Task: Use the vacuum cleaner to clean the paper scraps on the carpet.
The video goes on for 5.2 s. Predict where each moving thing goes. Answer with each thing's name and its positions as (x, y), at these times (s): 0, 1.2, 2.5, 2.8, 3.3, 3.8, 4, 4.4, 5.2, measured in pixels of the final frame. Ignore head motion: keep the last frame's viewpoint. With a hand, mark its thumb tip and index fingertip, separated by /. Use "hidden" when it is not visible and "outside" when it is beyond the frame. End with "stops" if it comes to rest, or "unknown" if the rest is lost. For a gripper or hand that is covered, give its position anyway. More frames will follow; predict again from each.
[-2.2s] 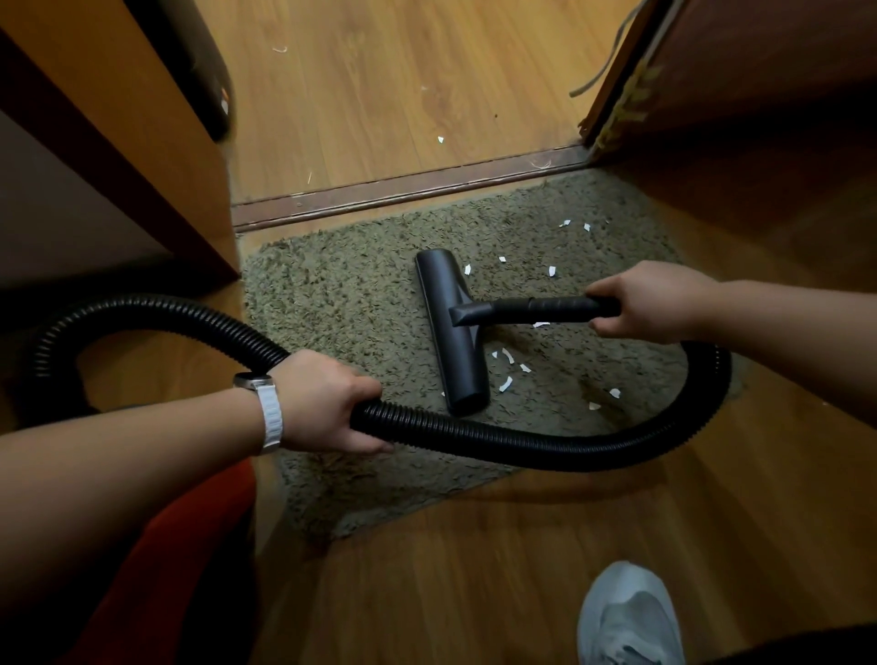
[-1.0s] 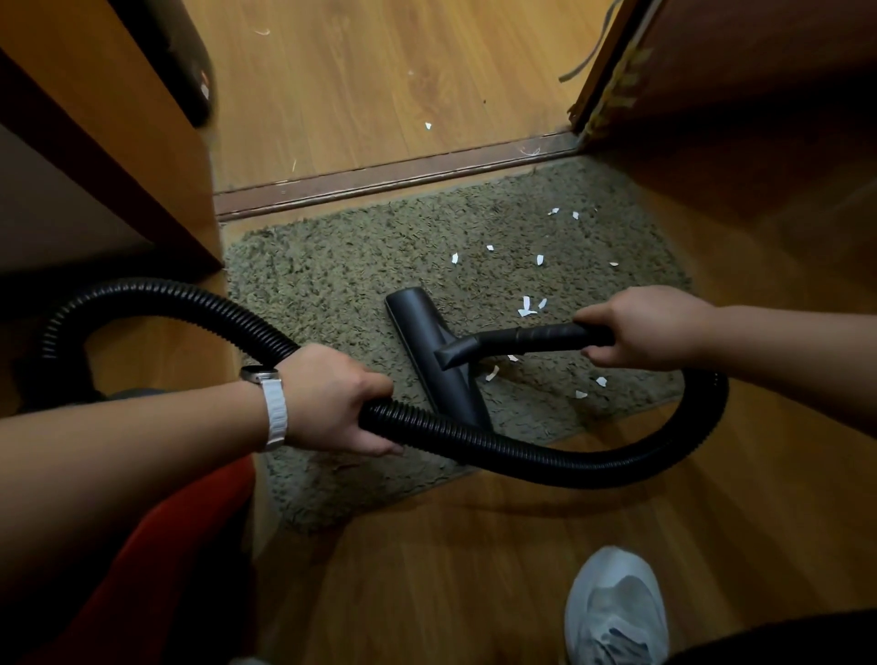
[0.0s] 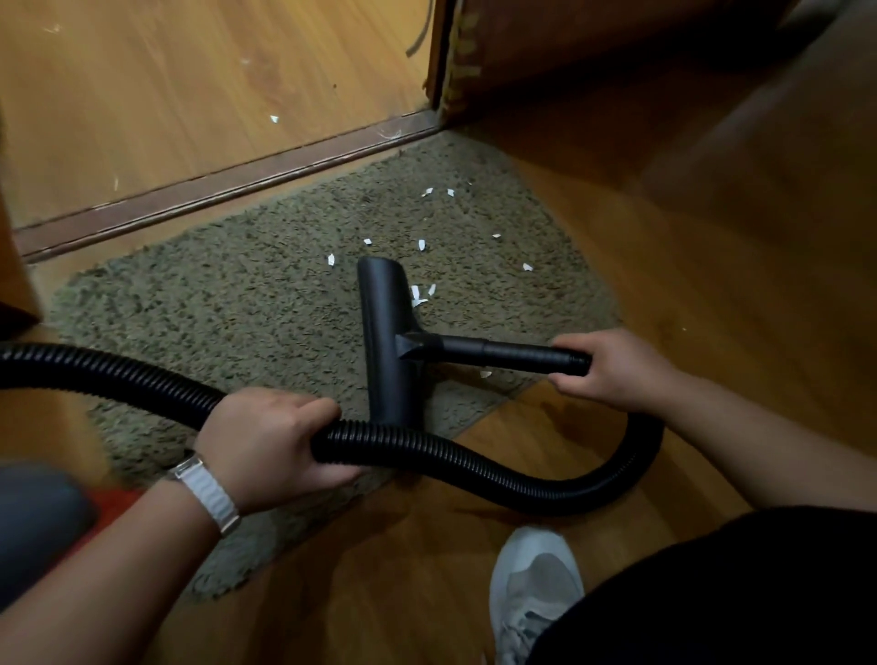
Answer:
black vacuum floor nozzle with handle: (406, 346) (535, 347) (481, 353) (522, 329) (477, 346) (499, 360) (499, 359) (463, 350) (401, 355)
black ribbed vacuum hose: (349, 443) (355, 447) (348, 449) (352, 444) (347, 453) (349, 455) (353, 454) (349, 457) (344, 460)
left hand: (364, 460)/(314, 437) (377, 468)/(333, 440) (373, 471)/(322, 447) (377, 467)/(325, 441) (369, 475)/(320, 446) (375, 472)/(323, 448) (381, 472)/(326, 446) (377, 475)/(322, 451) (368, 481)/(318, 456)
right hand: (550, 376)/(546, 349) (647, 443)/(656, 425) (606, 439)/(618, 406) (634, 420)/(650, 397) (597, 438)/(598, 450) (617, 457)/(618, 433) (616, 451)/(620, 421) (584, 432)/(585, 404) (530, 407)/(523, 377)

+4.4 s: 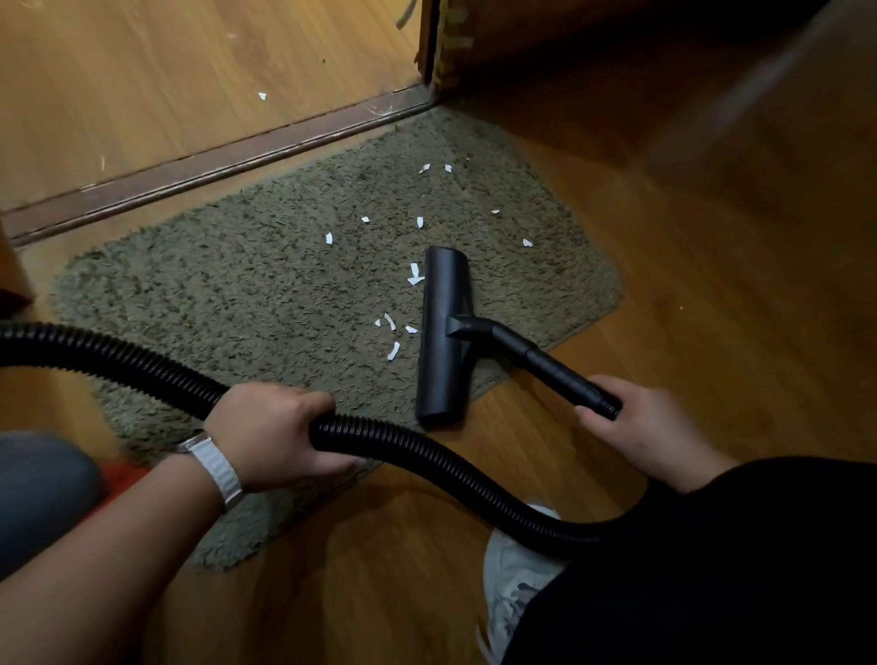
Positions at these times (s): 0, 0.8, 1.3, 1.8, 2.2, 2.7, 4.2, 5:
black vacuum floor nozzle with handle: (456, 329) (393, 334) (444, 290) (383, 312) (392, 299) (437, 253) (312, 244) (375, 209)
black ribbed vacuum hose: (340, 435) (335, 437) (340, 436) (332, 443) (330, 448) (328, 441) (283, 395) (296, 349)
left hand: (367, 451)/(314, 429) (358, 458)/(310, 434) (363, 449)/(310, 433) (360, 460)/(306, 438) (356, 471)/(304, 441) (360, 455)/(298, 440) (315, 405)/(272, 395) (329, 360)/(276, 359)
right hand: (577, 409)/(578, 382) (522, 385)/(516, 356) (559, 357)/(557, 328) (507, 359)/(505, 336) (516, 353)/(513, 326) (540, 320)/(542, 302) (433, 270)/(435, 256) (483, 260)/(489, 252)

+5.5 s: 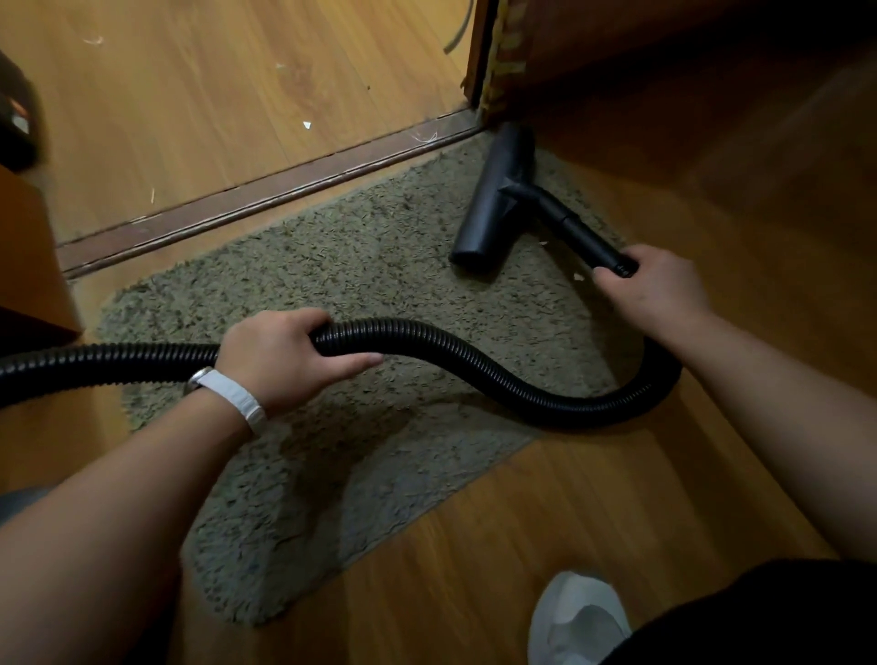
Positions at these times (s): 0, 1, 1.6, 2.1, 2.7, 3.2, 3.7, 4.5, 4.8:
black vacuum floor nozzle with handle: (506, 193) (507, 192) (462, 219) (553, 239) (574, 253) (610, 287) (520, 279) (470, 214) (338, 238)
black ribbed vacuum hose: (351, 336) (350, 355) (353, 364) (373, 401) (376, 407) (384, 422) (371, 434) (332, 404) (305, 406)
left hand: (378, 357)/(321, 351) (374, 375)/(323, 366) (374, 384)/(325, 373) (390, 429)/(340, 403) (393, 436)/(339, 415) (400, 453)/(348, 421) (395, 466)/(344, 426) (358, 432)/(313, 403) (332, 431)/(289, 407)
right hand: (598, 266)/(607, 262) (597, 258)/(605, 254) (569, 279)/(574, 266) (650, 319)/(654, 322) (666, 341)/(672, 348) (704, 384)/(708, 384) (626, 361)/(629, 348) (569, 281)/(578, 275) (455, 267)/(463, 256)

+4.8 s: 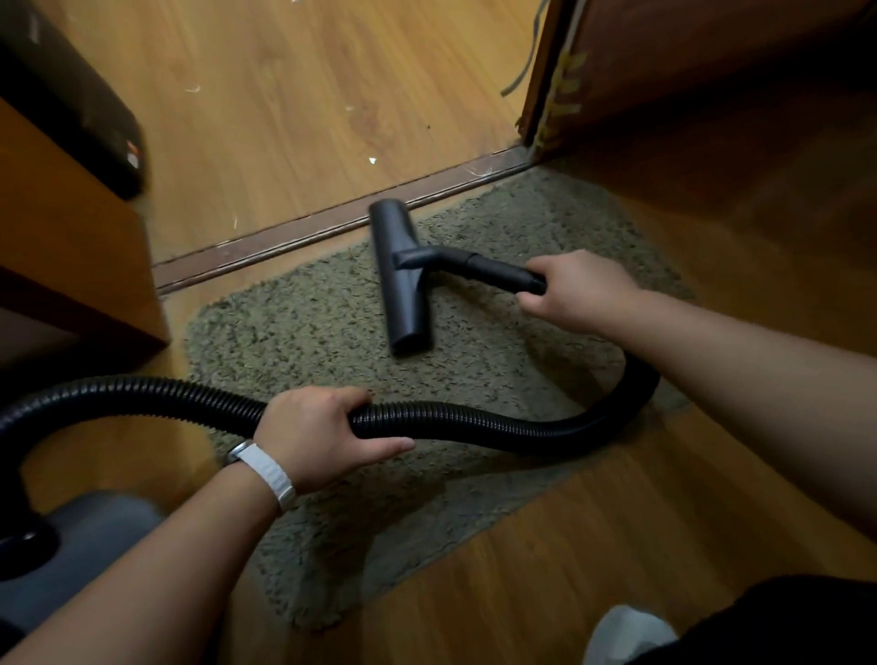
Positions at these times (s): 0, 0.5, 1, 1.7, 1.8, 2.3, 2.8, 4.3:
black vacuum floor nozzle with handle: (407, 265) (343, 360) (446, 311) (518, 263) (517, 265) (641, 288) (659, 310) (391, 345)
black ribbed vacuum hose: (378, 420) (372, 440) (380, 437) (391, 440) (391, 437) (444, 437) (457, 457) (381, 484)
left hand: (408, 444)/(358, 420) (406, 454)/(350, 443) (410, 450)/(353, 439) (407, 454)/(358, 432) (410, 448)/(358, 431) (462, 452)/(407, 433) (487, 485)/(426, 455) (411, 507)/(359, 478)
right hand: (516, 294)/(523, 284) (472, 361)/(479, 341) (575, 345)/(572, 328) (616, 353)/(617, 355) (623, 351)/(626, 347) (754, 398)/(757, 394) (771, 406)/(780, 413) (521, 374)/(527, 355)

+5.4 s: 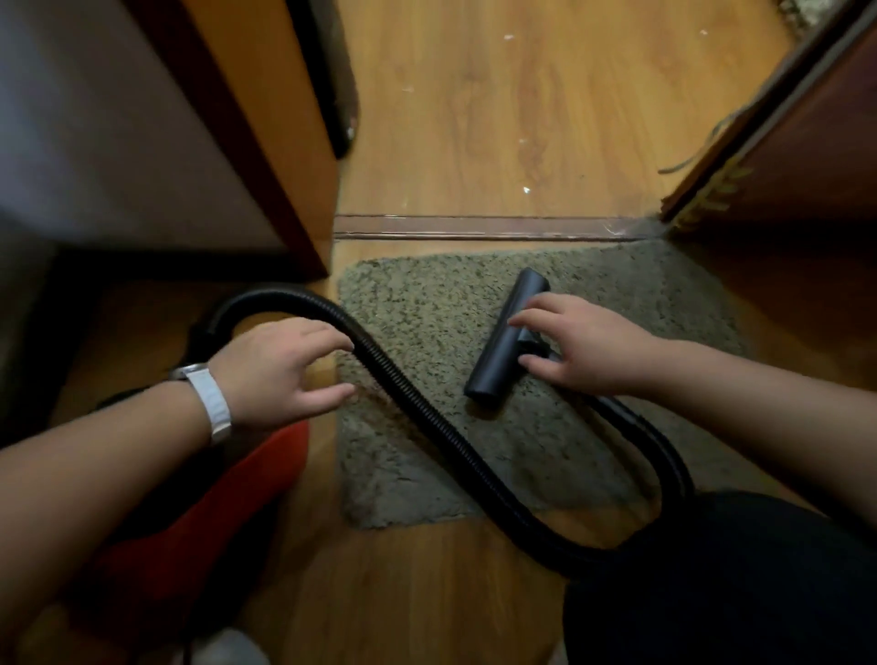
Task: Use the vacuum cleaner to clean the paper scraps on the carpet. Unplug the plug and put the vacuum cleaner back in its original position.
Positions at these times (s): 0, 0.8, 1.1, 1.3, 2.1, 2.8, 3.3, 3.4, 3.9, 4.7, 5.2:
left hand: (352, 390)/(351, 353) outside/(1, 590) (73, 656)/(35, 577) (87, 618)/(53, 540) (94, 605)/(65, 524) outside unknown
right hand: (515, 359)/(503, 316) (128, 578)/(70, 543) (113, 565)/(53, 553) (80, 554)/(24, 549) (87, 554)/(20, 558) outside unknown

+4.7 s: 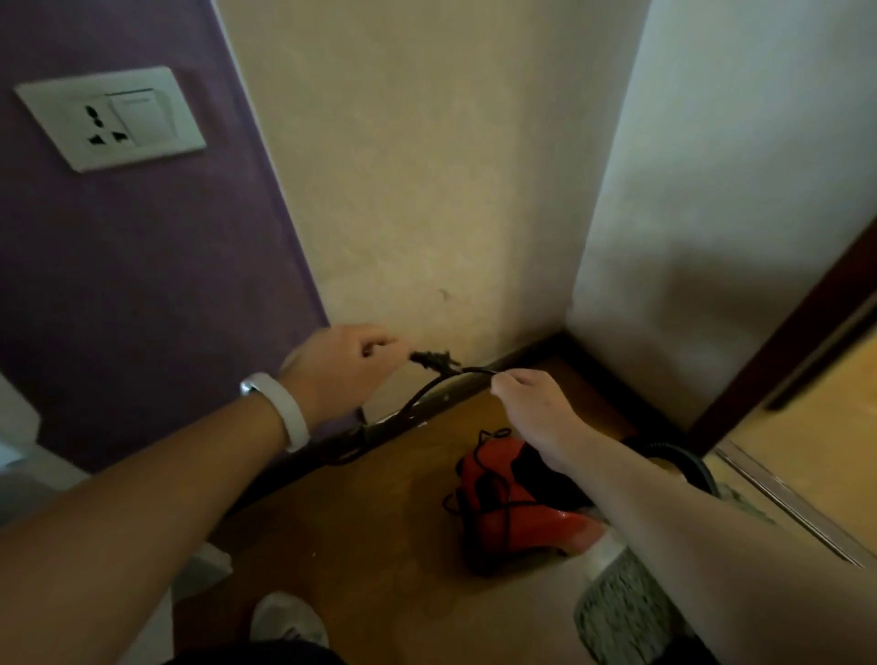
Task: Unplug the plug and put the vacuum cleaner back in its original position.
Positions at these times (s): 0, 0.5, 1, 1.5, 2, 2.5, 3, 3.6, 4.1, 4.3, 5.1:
black power cord with plug: (425, 384) (462, 364) (422, 377) (400, 382) (407, 391) (482, 435) (426, 413) (443, 455) (493, 453) (492, 474) (485, 457)
left hand: (414, 339)/(408, 357) (470, 365)/(449, 400) (409, 308)/(419, 312) (409, 329)/(403, 345) (436, 399)/(404, 369) (514, 484)/(510, 426) (466, 397)/(466, 398) (491, 429)/(450, 426) (526, 449)/(496, 418) (518, 486)/(503, 432) (506, 460)/(491, 450)
right hand: (494, 383)/(518, 399) (501, 382)/(512, 409) (436, 455)/(454, 488) (443, 457)/(459, 474) (463, 436)/(475, 470) (492, 419)/(480, 422) (486, 463)/(476, 434) (518, 479)/(513, 494) (530, 475)/(530, 495) (533, 483)/(530, 499) (544, 473)/(532, 481)

